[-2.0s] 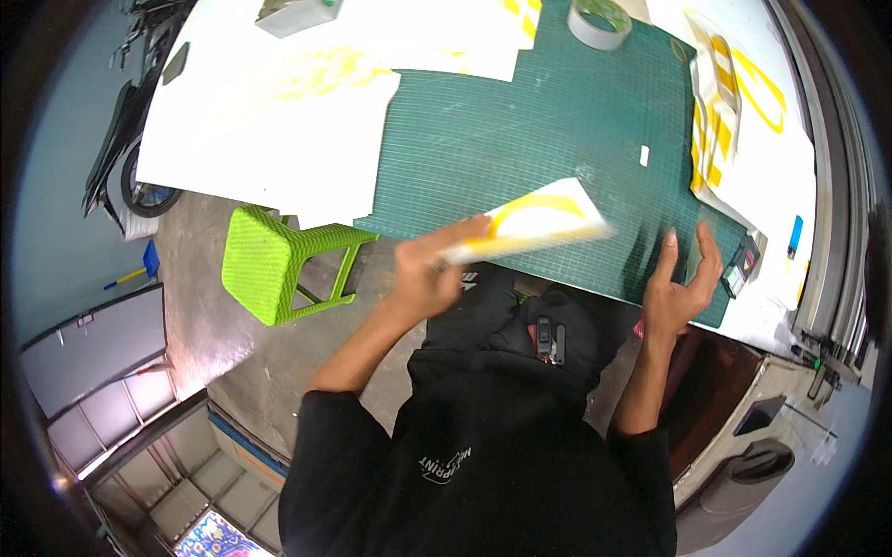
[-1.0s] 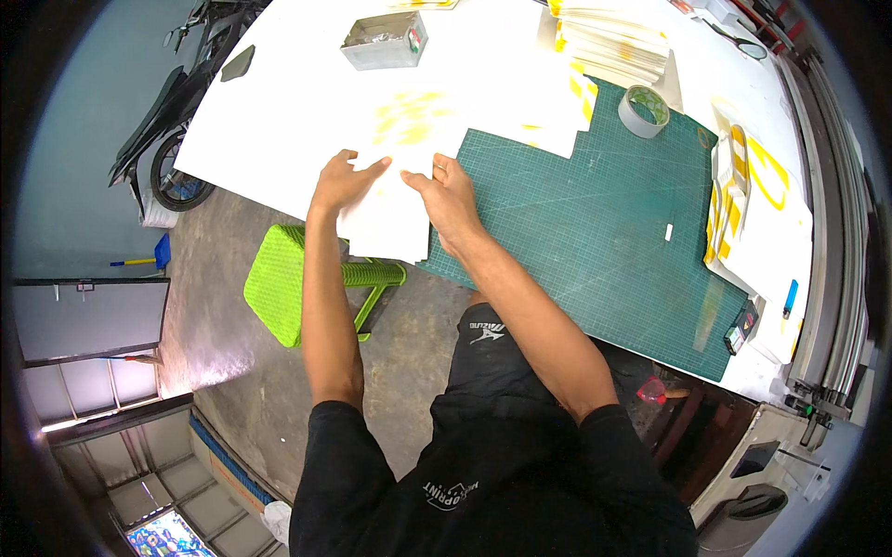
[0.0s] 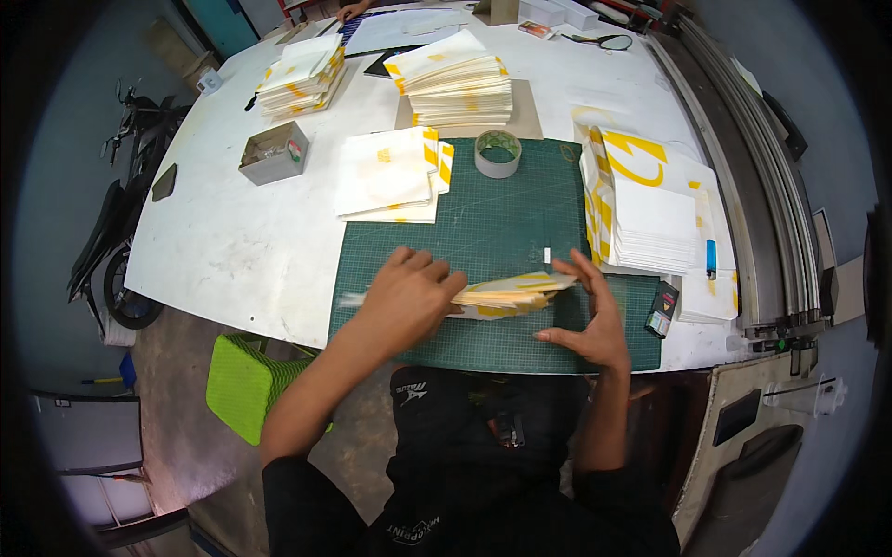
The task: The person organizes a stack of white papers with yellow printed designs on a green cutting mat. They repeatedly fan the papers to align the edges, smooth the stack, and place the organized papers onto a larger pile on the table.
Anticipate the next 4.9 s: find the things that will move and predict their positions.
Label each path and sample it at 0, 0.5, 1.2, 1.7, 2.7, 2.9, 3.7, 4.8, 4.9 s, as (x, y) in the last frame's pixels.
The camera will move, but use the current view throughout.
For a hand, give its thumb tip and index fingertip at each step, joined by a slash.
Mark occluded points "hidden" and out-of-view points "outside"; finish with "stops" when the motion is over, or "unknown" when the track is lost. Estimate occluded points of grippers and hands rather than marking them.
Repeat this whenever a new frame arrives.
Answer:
stack of white and yellow paper bags: (474, 297) (427, 294) (449, 285) (504, 287) (504, 290) (493, 303) (469, 246) (443, 65) (442, 64)
stack of white and yellow paper bags: (446, 65) (446, 65) (446, 65) (446, 65) (446, 65) (446, 65) (446, 65) (452, 83) (451, 82)
left hand: (454, 310)/(450, 288) (434, 310)/(438, 277) (414, 288)/(397, 250) (442, 306)/(437, 271) (488, 306)/(458, 268) (479, 316)/(457, 287) (450, 270)/(450, 249) (417, 73)/(400, 80) (416, 68)/(406, 78)
right hand: (539, 340)/(575, 252) (465, 320)/(465, 289) (490, 303)/(500, 269) (487, 338)/(509, 292) (519, 304)/(527, 271) (509, 314)/(515, 285) (494, 310)/(513, 269) (472, 53)/(494, 58) (471, 54)/(490, 61)

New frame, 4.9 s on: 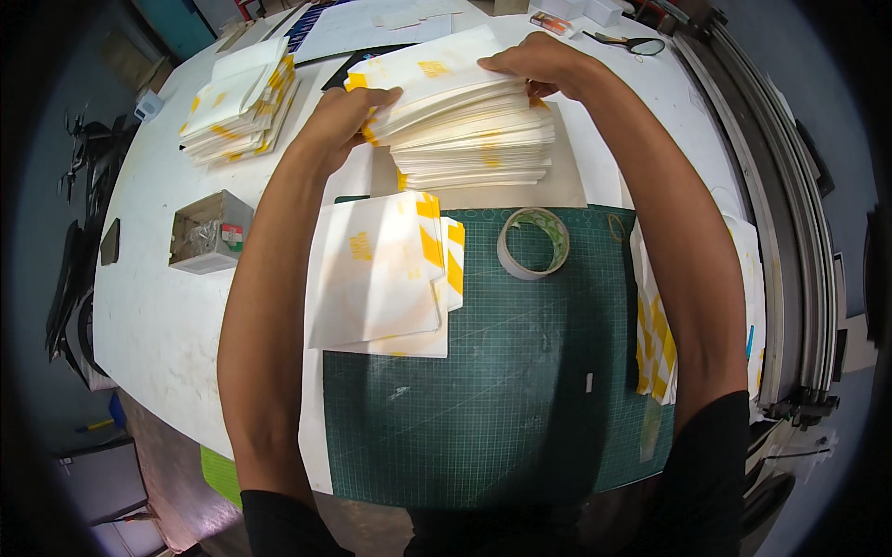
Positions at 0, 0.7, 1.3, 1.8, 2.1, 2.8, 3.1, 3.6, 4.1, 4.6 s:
stack of white and yellow paper bags: (435, 78) (432, 66) (477, 238) (555, 452) (541, 449) (534, 453) (533, 462) (532, 484) (543, 494) (548, 496)
left hand: (398, 91)/(382, 103) (380, 77)/(362, 71) (256, 361)/(327, 249) (556, 496)/(541, 456) (542, 499)/(495, 433) (519, 499)/(485, 431) (512, 500)/(492, 436) (508, 532)/(477, 463) (540, 525)/(529, 465) (532, 534)/(508, 471)
right hand: (482, 66)/(508, 75) (478, 59)/(492, 63) (563, 321)/(547, 266) (552, 483)/(587, 414) (542, 490)/(576, 423) (538, 494)/(575, 427) (534, 497)/(570, 433) (535, 538)/(586, 432) (551, 535)/(618, 461) (562, 544)/(623, 475)

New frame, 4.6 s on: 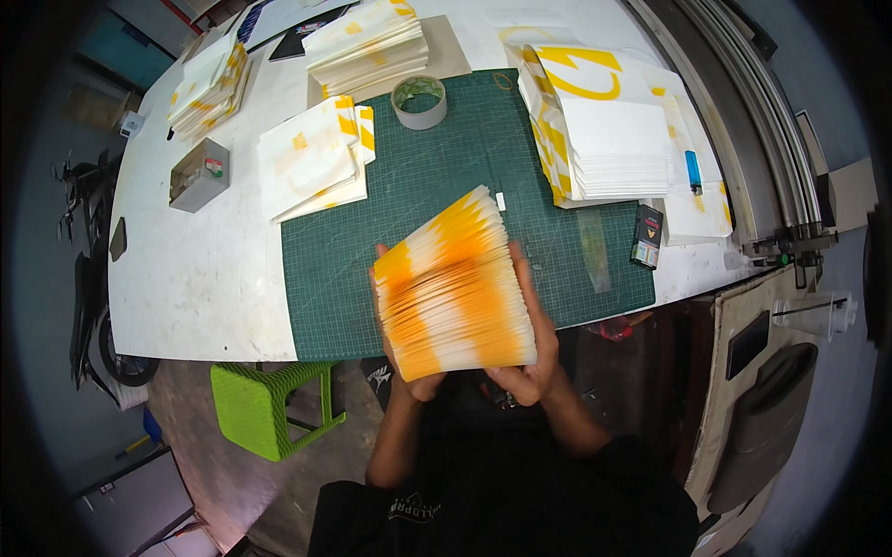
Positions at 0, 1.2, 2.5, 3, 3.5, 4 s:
stack of white and yellow paper bags: (454, 290) (469, 289) (459, 293) (456, 287) (448, 287) (445, 272)
left hand: (461, 354)/(413, 269) (454, 340)/(399, 272) (464, 334)/(447, 301) (425, 317)/(367, 263) (436, 312)/(415, 278) (430, 295)/(423, 269)
right hand: (491, 361)/(532, 259) (563, 301)/(503, 250) (464, 326)/(484, 264) (490, 296)/(495, 235) (457, 312)/(468, 259) (458, 307)/(470, 265)

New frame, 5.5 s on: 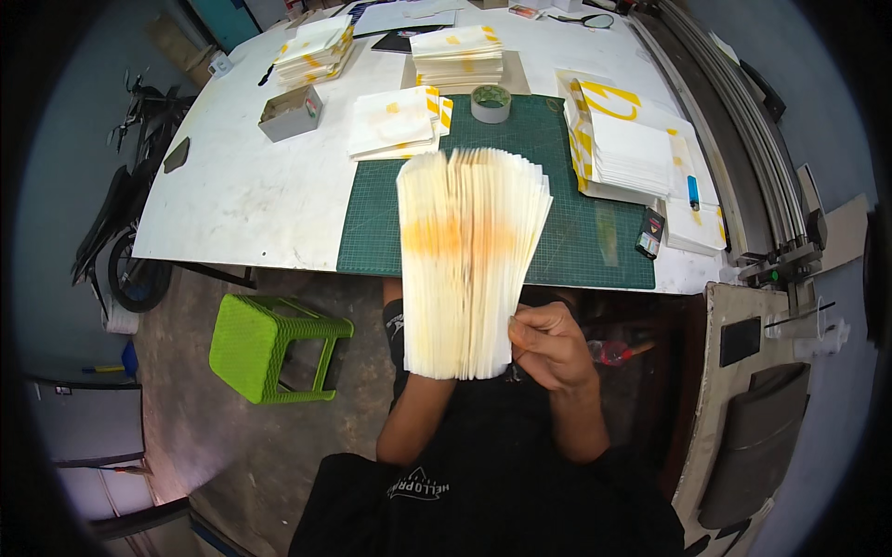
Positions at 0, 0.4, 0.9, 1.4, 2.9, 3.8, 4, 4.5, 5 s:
stack of white and yellow paper bags: (467, 260) (457, 260) (467, 242) (494, 210) (540, 209) (502, 219) (515, 235) (488, 223) (502, 218)
left hand: (437, 282)/(466, 277) (428, 281)/(451, 285) (432, 266)/(469, 261) (455, 237)/(479, 227) (512, 207)/(526, 206) (498, 248)/(479, 207) (513, 259)/(492, 225) (478, 247)/(480, 238) (476, 230)/(449, 191)
right hand: (513, 326)/(494, 324) (515, 320)/(492, 319) (535, 289)/(512, 287) (559, 240)/(540, 242) (566, 275)/(558, 252) (524, 235)/(543, 181) (521, 237)/(540, 190) (561, 240)/(534, 228) (534, 223)/(553, 194)

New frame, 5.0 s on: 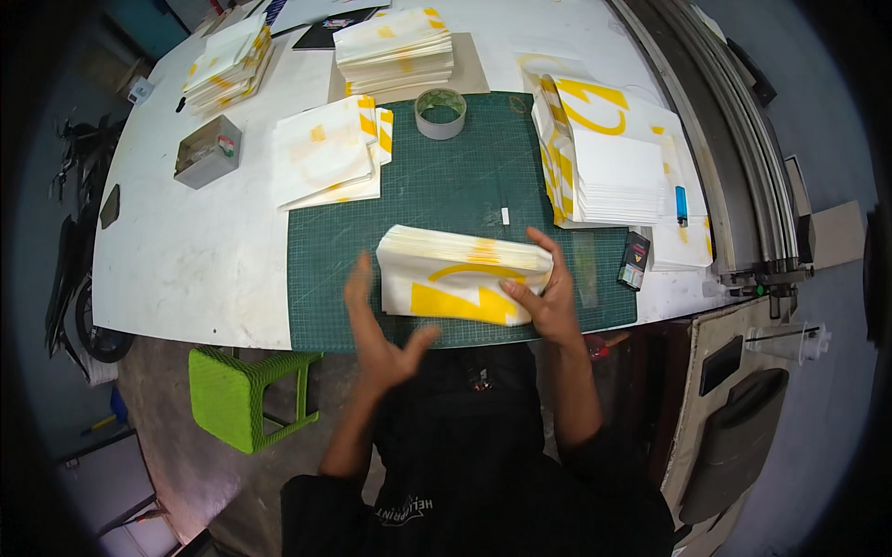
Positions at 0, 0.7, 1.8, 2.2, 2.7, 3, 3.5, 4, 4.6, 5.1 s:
stack of white and yellow paper bags: (463, 276) (454, 200) (461, 193) (493, 247) (466, 295) (456, 272) (487, 291) (500, 304) stops
left hand: (435, 311)/(395, 268) (417, 204)/(393, 177) (423, 194)/(395, 171) (439, 271)/(419, 244) (437, 285)/(440, 263) (426, 287)/(417, 263) (376, 290)/(433, 269) (412, 292)/(448, 281) (416, 300)/(449, 291) (426, 302)/(462, 294)
right hand: (502, 282)/(522, 236) (502, 195)/(519, 172) (500, 197)/(525, 170) (470, 286)/(484, 256) (492, 312)/(481, 281) (519, 319)/(503, 283) (530, 307)/(529, 278) (541, 313)/(540, 278) (544, 310)/(541, 281) (550, 311)/(540, 280)

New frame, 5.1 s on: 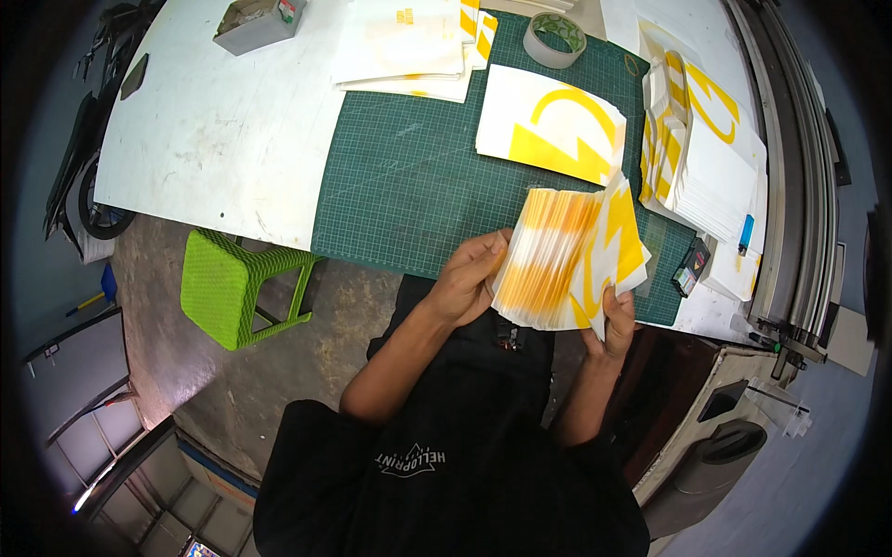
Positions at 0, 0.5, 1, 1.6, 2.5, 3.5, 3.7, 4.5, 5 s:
stack of white and yellow paper bags: (569, 258) (571, 261) (573, 266) (553, 248) (542, 233) (516, 251) (516, 238) (555, 234) (504, 236)
left hand: (495, 237)/(535, 241) (501, 250)/(539, 245) (508, 259)/(545, 249) (493, 257)/(492, 214) (483, 237)/(471, 193) (508, 265)/(534, 249) (521, 259)/(539, 242) (492, 221)/(487, 207) (467, 212)/(455, 198)
right hand: (609, 288)/(605, 252) (608, 289)/(606, 252) (609, 293)/(606, 257) (582, 283)/(597, 259) (588, 257)/(602, 228) (568, 307)/(633, 245) (578, 280)/(586, 252) (587, 264)/(615, 212) (552, 257)/(568, 242)

